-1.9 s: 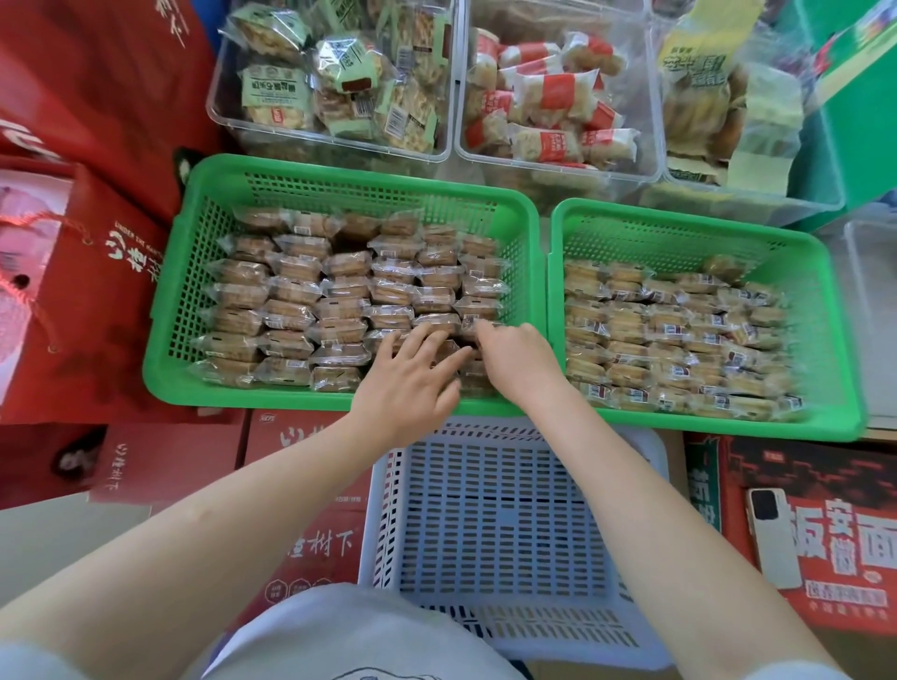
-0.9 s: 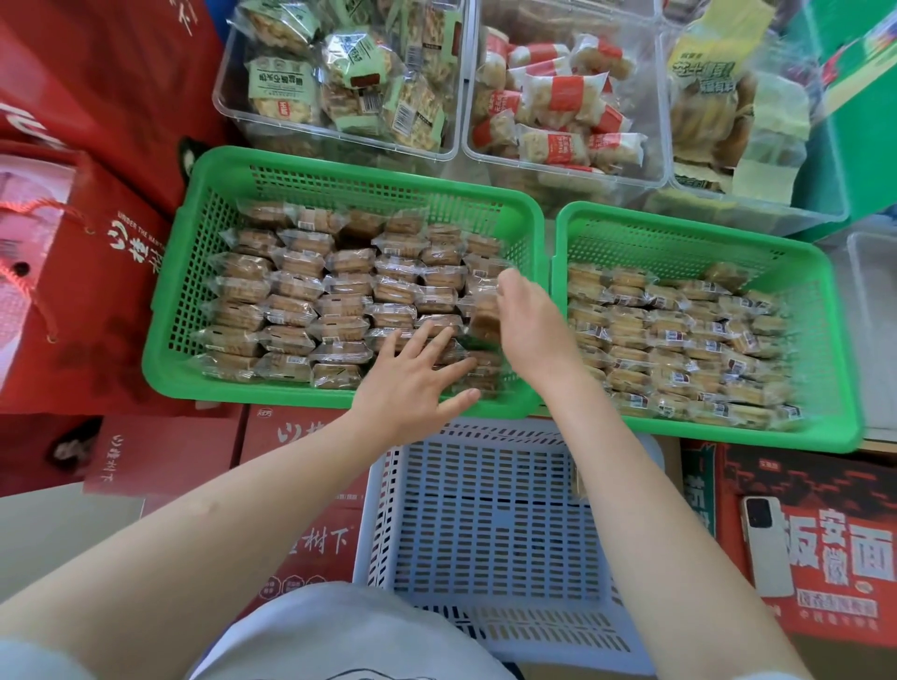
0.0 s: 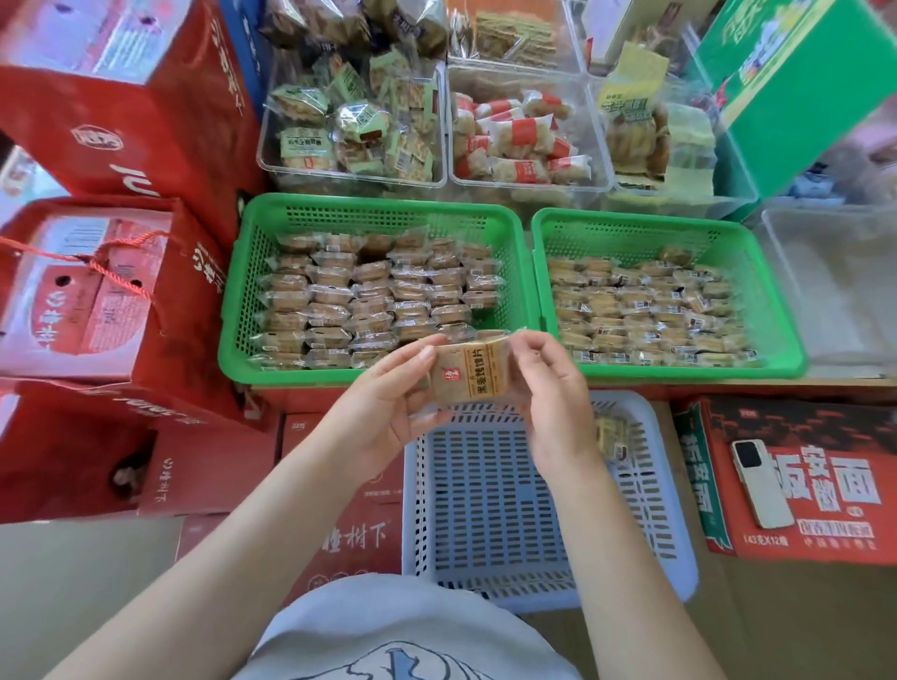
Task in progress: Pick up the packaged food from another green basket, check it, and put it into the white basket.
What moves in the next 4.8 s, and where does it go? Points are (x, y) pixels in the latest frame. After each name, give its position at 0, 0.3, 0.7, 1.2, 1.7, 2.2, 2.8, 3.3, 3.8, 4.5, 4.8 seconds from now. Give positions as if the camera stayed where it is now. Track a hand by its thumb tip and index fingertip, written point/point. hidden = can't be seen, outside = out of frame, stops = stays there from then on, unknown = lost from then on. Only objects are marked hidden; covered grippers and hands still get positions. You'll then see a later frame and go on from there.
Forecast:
clear-wrapped brown cracker packet: (472, 370) (463, 389) (459, 391) (458, 381) (451, 374) (473, 349) (472, 352) (520, 289) (484, 310) (486, 319) (486, 319)
left hand: (436, 354)/(453, 343) (428, 376)/(435, 370) (411, 376)/(423, 379) (397, 353)/(400, 368) (398, 353)/(412, 355) (440, 379)/(429, 350) (441, 349)/(441, 356) (476, 344)/(468, 314) (476, 344)/(462, 307) (477, 347)/(476, 314) (476, 347)/(476, 314)
right hand: (513, 338)/(500, 346) (516, 353)/(509, 360) (520, 352)/(518, 362) (527, 338)/(524, 374) (502, 331)/(481, 346) (525, 330)/(514, 343) (499, 343)/(498, 348) (522, 299)/(523, 272) (512, 315)/(492, 298) (489, 301)/(483, 296) (496, 295)/(485, 292)

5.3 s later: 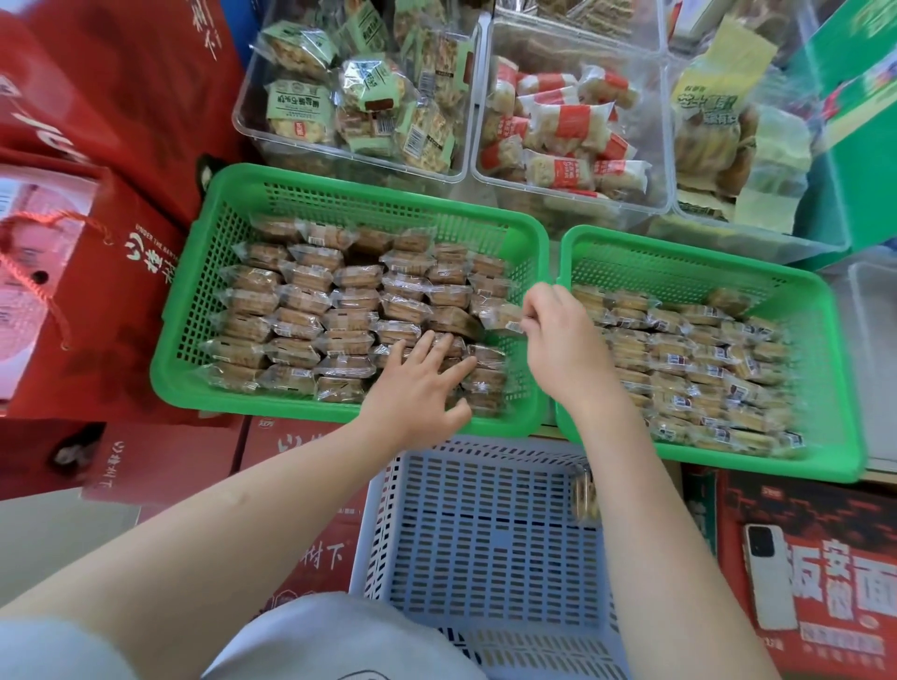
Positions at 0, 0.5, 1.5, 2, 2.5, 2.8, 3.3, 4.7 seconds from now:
clear-wrapped brown cracker packet: (499, 315) (499, 429) (419, 546) (405, 540) (438, 493) (411, 473) (454, 405) (479, 332)
left hand: (466, 395)/(474, 351) (453, 395)/(472, 395) (352, 493)/(367, 478) (348, 487)/(356, 486) (371, 514)/(372, 507) (363, 463)/(365, 468) (410, 381)/(408, 401) (456, 351)/(450, 327)
right hand: (533, 313)/(531, 318) (552, 425)/(550, 429) (496, 494)/(473, 531) (473, 491)/(450, 502) (503, 468)/(488, 465) (452, 472)/(470, 463) (493, 401)/(506, 420) (477, 345)/(487, 342)

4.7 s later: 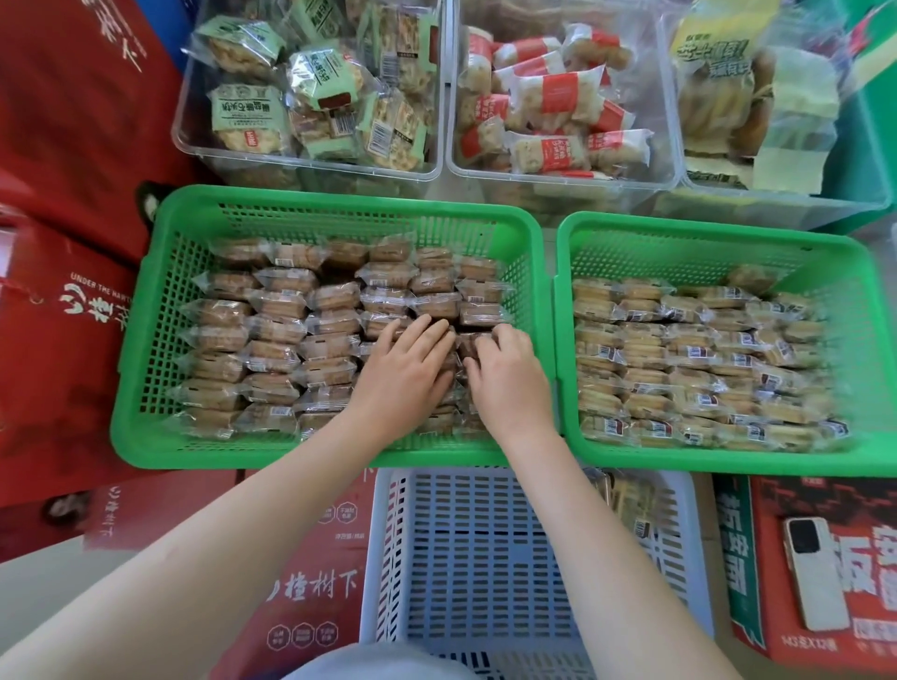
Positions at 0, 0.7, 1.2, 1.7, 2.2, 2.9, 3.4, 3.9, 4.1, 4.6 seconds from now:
clear-wrapped brown cracker packet: (484, 314) (474, 314) (476, 299) (512, 383) (452, 502) outside outside (436, 664) (445, 643) (441, 646)
left hand: (448, 370)/(441, 341) (471, 366)/(467, 338) (467, 373)/(465, 340) (449, 352)/(474, 356) (389, 479)/(406, 463) (321, 617)/(346, 617) (322, 655)/(325, 639) (361, 660)/(380, 624) (356, 637)/(370, 612) (384, 626)/(393, 584)
right hand: (472, 360)/(482, 355) (498, 321)/(494, 320) (511, 284)/(494, 280) (573, 374)/(561, 376) (520, 468)/(506, 492) (474, 635)/(457, 622) (487, 662)/(445, 668) (528, 611)/(495, 625) (540, 607)/(509, 618) (515, 633)/(517, 558)

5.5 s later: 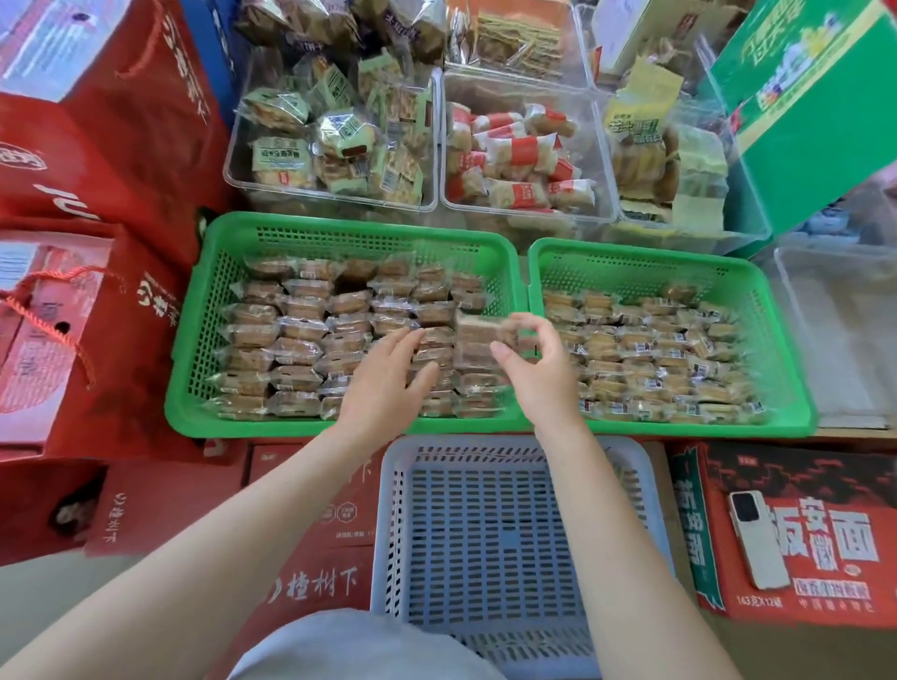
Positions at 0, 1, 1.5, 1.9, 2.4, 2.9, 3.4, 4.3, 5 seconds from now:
clear-wrapped brown cracker packet: (485, 341) (466, 320) (471, 326) stops
clear-wrapped brown cracker packet: (471, 300) (471, 300) (471, 300) (463, 291) (459, 287) (458, 293) (458, 292) (445, 472) (447, 521)
left hand: (436, 360)/(423, 328) (433, 389)/(424, 346) (430, 388)/(422, 349) (430, 389)/(423, 348) (428, 389)/(423, 347) (428, 389)/(423, 346) (427, 390)/(422, 347) (394, 467)/(401, 441) (379, 518)/(399, 501)
right hand: (491, 340)/(505, 318) (492, 307)/(483, 312) (494, 309)/(478, 298) (484, 295)/(480, 291) (469, 292)/(465, 273) (478, 294)/(455, 272) (474, 294)/(455, 281) (485, 446)/(489, 447) (498, 478)/(479, 465)

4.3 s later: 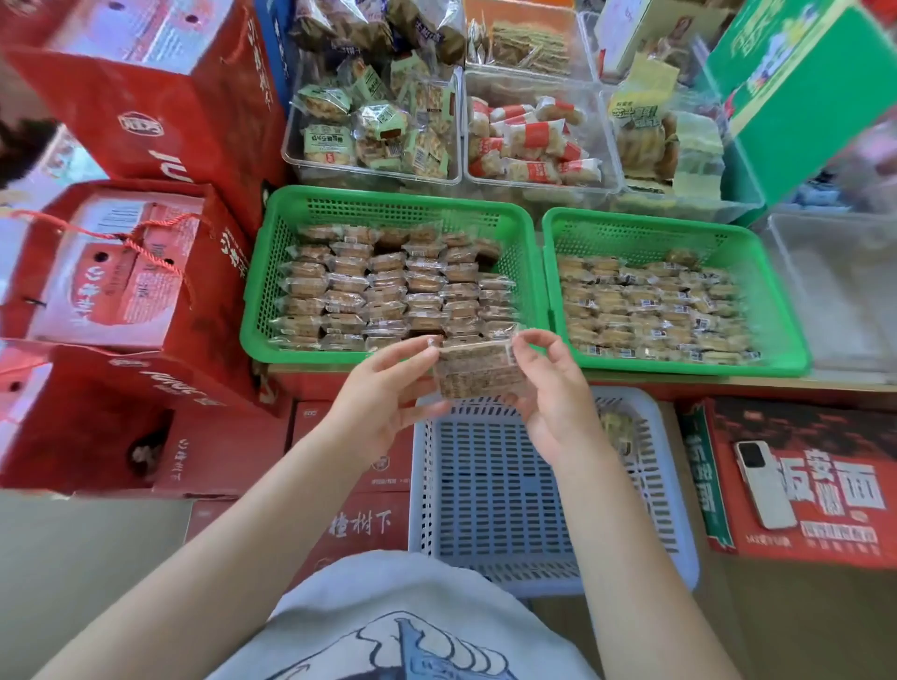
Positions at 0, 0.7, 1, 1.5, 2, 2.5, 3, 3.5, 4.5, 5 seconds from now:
clear-wrapped brown cracker packet: (478, 369) (483, 397) (482, 381) (494, 362) (483, 362) (468, 327) (508, 240) (485, 266) stops
left hand: (439, 355)/(441, 344) (431, 381)/(445, 373) (436, 376)/(443, 346) (442, 381)/(440, 358) (447, 362)/(444, 355) (438, 311)/(435, 322) (445, 324)/(429, 299) (450, 325)/(438, 298) stops
right hand: (511, 341)/(515, 341) (524, 345)/(508, 343) (527, 348)/(522, 356) (542, 342)/(536, 355) (528, 340)/(522, 355) (497, 331)/(505, 343) (524, 243)/(536, 251) (485, 253)/(493, 262) (499, 243)/(494, 228) (492, 241)/(489, 227)

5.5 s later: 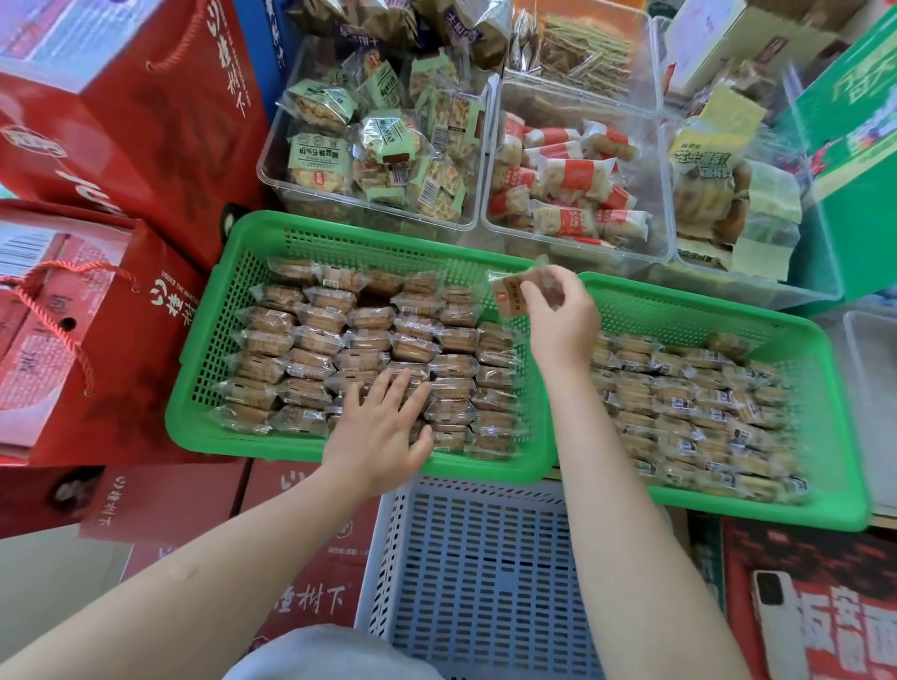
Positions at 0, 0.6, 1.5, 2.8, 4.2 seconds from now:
clear-wrapped brown cracker packet: (519, 292) (433, 460) (428, 561) (439, 460) (490, 318)
left hand: (430, 423)/(425, 376) (392, 439)/(398, 427) (365, 542)/(387, 544) (385, 429)/(395, 443) (414, 417)/(407, 375)
right hand: (528, 285)/(542, 272) (472, 460)/(482, 469) (486, 532)/(465, 547) (468, 489)/(484, 502) (480, 355)/(478, 347)

